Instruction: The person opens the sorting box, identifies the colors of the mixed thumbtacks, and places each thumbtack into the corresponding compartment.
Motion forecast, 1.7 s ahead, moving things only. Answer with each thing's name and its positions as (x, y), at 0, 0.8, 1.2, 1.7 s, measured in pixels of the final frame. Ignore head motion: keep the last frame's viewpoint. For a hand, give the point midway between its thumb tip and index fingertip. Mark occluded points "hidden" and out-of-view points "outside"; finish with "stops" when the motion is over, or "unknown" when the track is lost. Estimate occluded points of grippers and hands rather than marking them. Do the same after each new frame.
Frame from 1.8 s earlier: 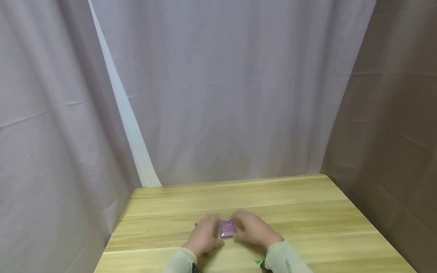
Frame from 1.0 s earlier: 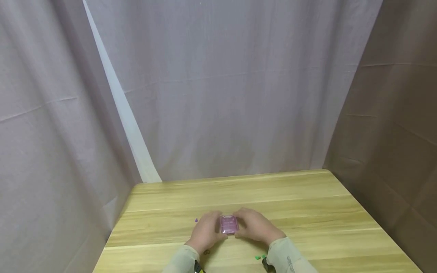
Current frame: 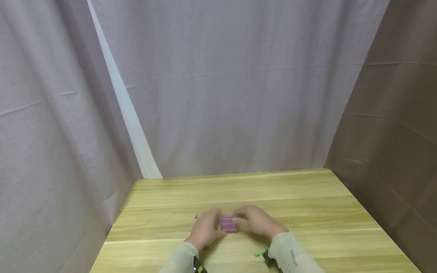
right hand: (240, 216) (240, 209) stops

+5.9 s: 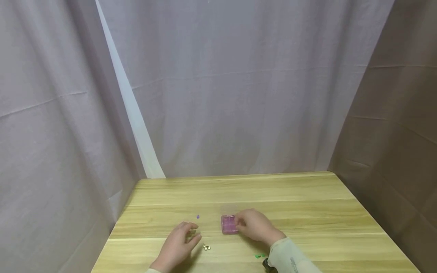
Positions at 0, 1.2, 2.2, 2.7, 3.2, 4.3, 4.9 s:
green thumbtack: (264, 256) (264, 256) (264, 256) (261, 253) (257, 246) (236, 225) (234, 227)
right hand: (244, 226) (247, 228) (268, 249) (269, 251) (264, 242) (242, 226) (241, 227)

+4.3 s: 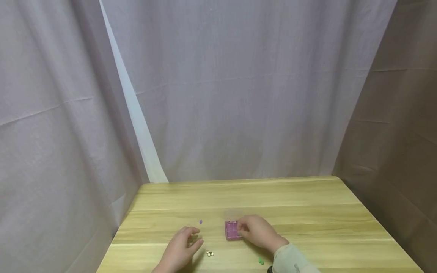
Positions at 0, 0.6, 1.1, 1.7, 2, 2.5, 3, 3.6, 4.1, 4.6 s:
green thumbtack: (262, 262) (262, 262) (262, 262) (262, 262) (262, 262) (261, 258) (259, 256) (253, 248) (239, 230) (238, 232)
right hand: (245, 231) (244, 232) (252, 236) (261, 255) (264, 256) (269, 256) (266, 253) (260, 247) (247, 230) (244, 228)

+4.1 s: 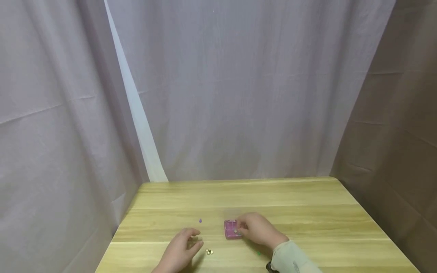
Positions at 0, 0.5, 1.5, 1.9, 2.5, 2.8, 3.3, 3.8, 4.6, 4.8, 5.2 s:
green thumbtack: (259, 253) (259, 253) (257, 251) (256, 250) (255, 250) (248, 237) (237, 231) (236, 233) stops
right hand: (245, 229) (242, 227) (259, 244) (264, 250) (263, 249) (255, 237) (244, 230) (243, 231) (253, 230) (259, 231) (263, 232)

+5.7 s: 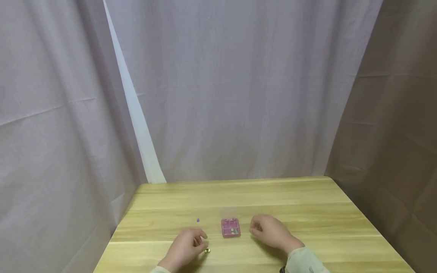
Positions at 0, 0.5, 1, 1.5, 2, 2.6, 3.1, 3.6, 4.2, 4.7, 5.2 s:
gold thumbtack: (207, 249) (208, 249) (208, 249) (208, 243) (217, 227) (224, 230) stops
left hand: (215, 241) (217, 250) (216, 250) (215, 244) (225, 227) (233, 228) (223, 234) (212, 248) (213, 249) (213, 248) (217, 249)

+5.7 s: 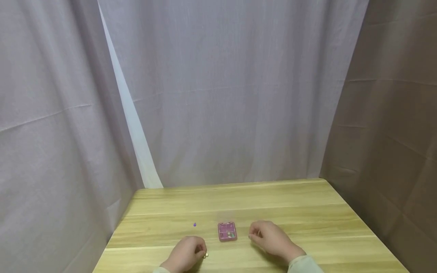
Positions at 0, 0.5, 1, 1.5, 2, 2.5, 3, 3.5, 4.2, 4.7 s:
gold thumbtack: (205, 252) (202, 248) (213, 233) (218, 230) (220, 231) (222, 232) stops
left hand: (212, 251) (208, 246) (220, 234) (226, 231) (228, 231) (228, 232) (219, 235) (214, 249) (213, 253) (211, 252)

